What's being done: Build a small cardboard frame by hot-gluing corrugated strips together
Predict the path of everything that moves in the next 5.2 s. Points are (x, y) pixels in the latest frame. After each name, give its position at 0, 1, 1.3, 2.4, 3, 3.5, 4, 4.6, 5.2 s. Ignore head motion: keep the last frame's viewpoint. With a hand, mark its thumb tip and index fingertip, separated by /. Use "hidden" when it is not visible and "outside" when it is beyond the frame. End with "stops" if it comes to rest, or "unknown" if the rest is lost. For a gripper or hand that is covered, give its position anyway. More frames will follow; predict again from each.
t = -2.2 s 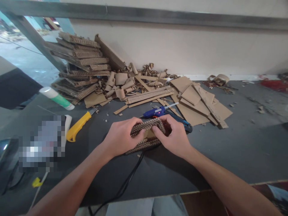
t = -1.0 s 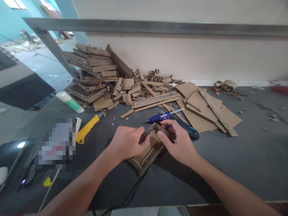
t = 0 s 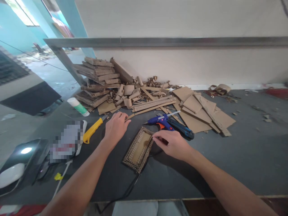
rectangular corrugated cardboard frame: (140, 149) (138, 153) (139, 151) (140, 133) (141, 132) (138, 133) stops
short corrugated cardboard strip: (129, 117) (152, 129) (151, 128) (144, 135) (146, 134) (148, 136) (148, 135) hidden hidden
left hand: (129, 119)/(128, 119) (148, 135)/(149, 133) (142, 132)/(137, 129) (143, 128)/(146, 124) (146, 131)/(145, 124) (150, 135)/(151, 135) (149, 137)/(150, 136) (150, 137)/(152, 138) (153, 137)/(154, 140)
right hand: (155, 139)/(153, 140) (157, 129)/(159, 130) (160, 128)/(161, 130) (155, 135)/(155, 135) (155, 137)/(155, 133) (155, 137)/(155, 137) (155, 138)/(153, 138) (156, 138)/(156, 143) (157, 137)/(157, 141)

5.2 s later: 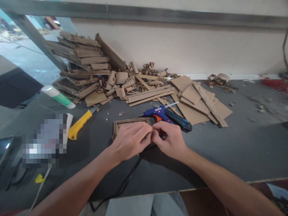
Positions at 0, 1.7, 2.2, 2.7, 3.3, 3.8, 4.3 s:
rectangular corrugated cardboard frame: (131, 127) (133, 129) (135, 121) stops
blue hot glue gun: (158, 113) (161, 107) (162, 105) (159, 110) (158, 112) stops
left hand: (148, 132)/(150, 135) (133, 120)/(129, 118) (133, 115)/(129, 111) stops
right hand: (153, 132)/(153, 136) (165, 115)/(166, 109) (166, 119)/(167, 107) (160, 119)/(165, 109) (164, 119)/(163, 110) (163, 119)/(162, 109) (166, 119)/(162, 110)

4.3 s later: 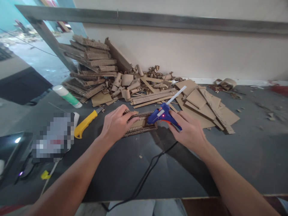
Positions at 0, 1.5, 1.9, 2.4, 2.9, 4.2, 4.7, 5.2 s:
rectangular corrugated cardboard frame: (140, 123) (139, 125) (139, 135) (140, 135) (140, 136) (142, 139) stops
blue hot glue gun: (162, 115) (167, 115) (176, 106) (171, 107) (165, 110) (162, 112) stops
left hand: (138, 117)/(134, 114) (138, 117)/(132, 116) (138, 124)/(128, 130) (133, 115)/(137, 104) (145, 123)/(143, 122) (149, 126)/(149, 120) (150, 129)/(151, 126) (150, 130)/(151, 126)
right hand: (171, 122)/(167, 113) (180, 120)/(174, 112) (173, 116)/(181, 106) (167, 116)/(171, 116) (162, 119)/(164, 120) stops

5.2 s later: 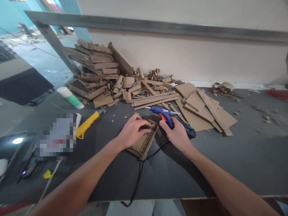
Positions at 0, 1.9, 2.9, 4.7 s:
rectangular corrugated cardboard frame: (142, 140) (143, 144) (143, 146) (141, 149)
blue hot glue gun: (163, 113) (167, 111) (165, 112) (186, 103)
left hand: (150, 131)/(151, 127) (129, 111)/(130, 109) (152, 130)/(153, 128) (145, 123)/(144, 124)
right hand: (160, 121)/(163, 123) (165, 118)/(165, 120) (162, 120)/(164, 121) (182, 111)/(182, 112)

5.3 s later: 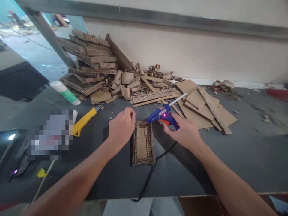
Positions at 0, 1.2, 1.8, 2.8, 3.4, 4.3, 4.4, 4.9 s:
blue hot glue gun: (163, 115) (161, 116) (164, 115) (173, 106) stops
small cardboard scrap: hidden (129, 109) (144, 120) hidden hidden hidden hidden hidden
left hand: (133, 115)/(132, 116) (131, 109)/(132, 106) (143, 121)/(145, 118) (147, 129)/(147, 126) (144, 127)/(146, 127) (144, 125)/(143, 120) (144, 125)/(143, 119) (142, 123)/(141, 117)
right hand: (165, 123)/(167, 115) (167, 124)/(165, 115) (170, 123)/(169, 114) (170, 114)/(175, 111) (169, 115)/(174, 112) (167, 117)/(172, 114) (167, 117)/(172, 113) (168, 115)/(173, 110)

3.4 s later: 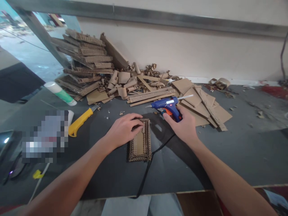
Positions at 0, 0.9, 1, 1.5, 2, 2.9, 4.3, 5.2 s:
rectangular corrugated cardboard frame: (140, 141) (137, 142) (137, 142) (137, 140) (142, 121) (143, 130) (145, 133) (146, 133)
blue hot glue gun: (167, 106) (166, 107) (166, 107) (167, 106) (166, 105) (162, 108) (158, 110) (158, 110)
left hand: (141, 126)/(143, 126) (141, 124)/(140, 119) (141, 124)/(140, 119) (139, 122)/(138, 116) (134, 121)/(133, 115) (139, 137)/(138, 120) (140, 152)/(142, 145) (144, 132)/(140, 126)
right hand: (165, 114)/(170, 111) (163, 115)/(169, 112) (163, 115)/(169, 112) (164, 114)/(169, 109) (165, 113)/(169, 108) (162, 116)/(167, 109) (155, 121)/(162, 112) (156, 121)/(163, 112)

